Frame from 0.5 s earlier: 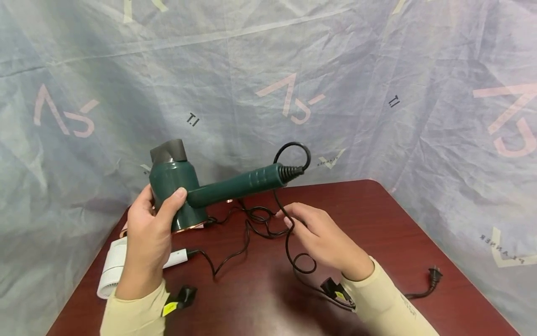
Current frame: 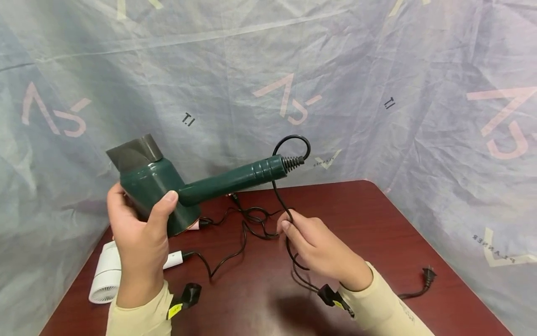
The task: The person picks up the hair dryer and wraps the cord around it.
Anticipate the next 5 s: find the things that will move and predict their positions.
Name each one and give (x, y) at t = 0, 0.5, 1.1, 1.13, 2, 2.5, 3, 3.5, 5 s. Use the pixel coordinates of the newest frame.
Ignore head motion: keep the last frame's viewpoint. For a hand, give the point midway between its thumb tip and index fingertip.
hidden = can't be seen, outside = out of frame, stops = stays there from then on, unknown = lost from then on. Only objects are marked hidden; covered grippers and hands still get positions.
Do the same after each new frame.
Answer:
dark green hair dryer with black cord: (185, 194) (186, 200) (191, 199) (193, 200) (208, 219) (206, 222) (195, 214) (181, 205) (211, 228)
left hand: (157, 183) (153, 184) (171, 184) (174, 185) (191, 196) (189, 192) (176, 185) (153, 181) (196, 198)
right hand: (283, 230) (281, 253) (299, 233) (301, 230) (306, 208) (292, 217) (275, 224) (269, 247) (295, 224)

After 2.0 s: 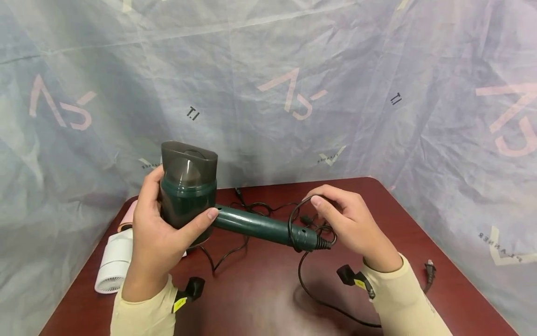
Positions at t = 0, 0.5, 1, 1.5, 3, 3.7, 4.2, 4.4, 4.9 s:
dark green hair dryer with black cord: (214, 211) (213, 210) (204, 202) (190, 193) (218, 215) (219, 221) (209, 214) (204, 210) (192, 203)
left hand: (196, 189) (194, 185) (182, 178) (160, 173) (202, 191) (201, 196) (189, 188) (181, 184) (164, 178)
right hand: (310, 203) (296, 212) (279, 218) (273, 242) (300, 218) (297, 213) (289, 216) (284, 223) (268, 237)

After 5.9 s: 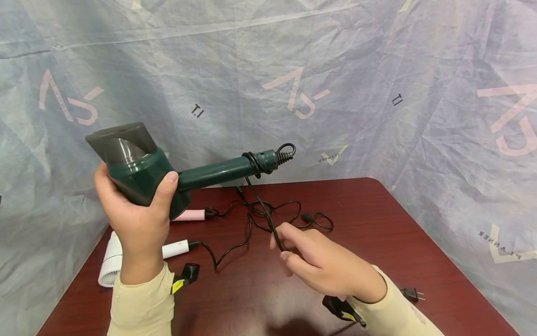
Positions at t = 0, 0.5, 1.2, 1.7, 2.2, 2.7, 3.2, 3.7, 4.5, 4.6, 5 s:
dark green hair dryer with black cord: (179, 181) (189, 182) (217, 192) (233, 204) (233, 210) (231, 215) (226, 214) (215, 204) (204, 189) (202, 186) (207, 191)
left hand: (147, 163) (163, 162) (201, 171) (219, 182) (221, 186) (218, 188) (210, 185) (194, 176) (179, 167) (177, 166) (185, 168)
right hand: (280, 253) (283, 243) (304, 223) (318, 211) (319, 203) (317, 202) (306, 205) (289, 220) (277, 238) stops

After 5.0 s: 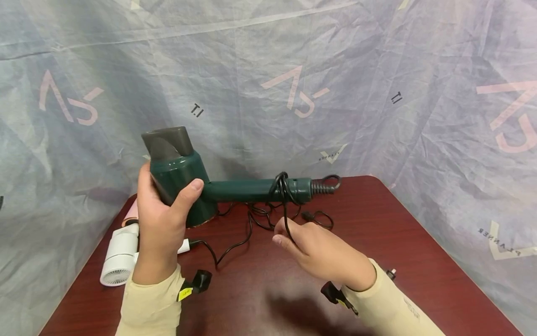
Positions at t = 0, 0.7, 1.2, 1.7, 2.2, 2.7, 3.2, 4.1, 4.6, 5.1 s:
dark green hair dryer with black cord: (206, 190) (191, 182) (166, 174) (190, 177) (199, 180) (204, 184) (227, 201) (224, 214) (218, 209) (210, 199)
left hand: (185, 167) (162, 163) (133, 160) (163, 160) (179, 163) (187, 165) (212, 181) (208, 186) (198, 180) (187, 172)
right hand: (276, 241) (279, 256) (278, 257) (296, 245) (299, 232) (298, 229) (321, 206) (313, 203) (290, 225) (279, 234)

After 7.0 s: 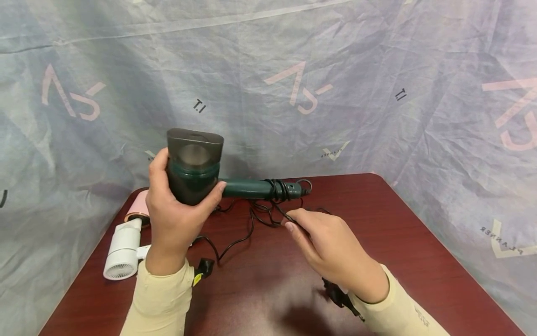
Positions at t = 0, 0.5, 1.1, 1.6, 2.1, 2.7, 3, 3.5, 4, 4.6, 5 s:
dark green hair dryer with black cord: (219, 186) (221, 195) (222, 205) (222, 213) (225, 217) (227, 217) (227, 218) (223, 211) (222, 197) (220, 190) (220, 187)
left hand: (199, 165) (205, 173) (209, 183) (209, 189) (212, 190) (212, 190) (212, 190) (206, 184) (199, 173) (198, 168) (197, 168)
right hand: (287, 227) (289, 221) (285, 224) (283, 238) (286, 242) (288, 238) (289, 238) (290, 231) (289, 232) (276, 236) (277, 243)

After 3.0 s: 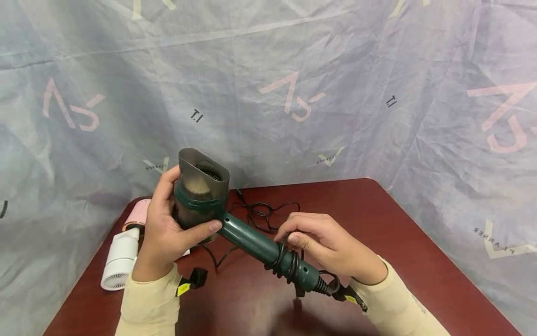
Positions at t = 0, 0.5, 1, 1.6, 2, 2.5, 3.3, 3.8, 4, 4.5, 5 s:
dark green hair dryer with black cord: (223, 221) (219, 214) (218, 201) (216, 194) (216, 192) (213, 190) (231, 205) (233, 220) (234, 222) (231, 213) (226, 203)
left hand: (208, 194) (202, 188) (195, 178) (194, 173) (193, 173) (194, 174) (217, 185) (220, 196) (221, 197) (214, 187) (205, 177)
right hand: (284, 240) (285, 234) (284, 235) (272, 239) (273, 246) (278, 242) (290, 225) (292, 228) (292, 228) (287, 229) (282, 232)

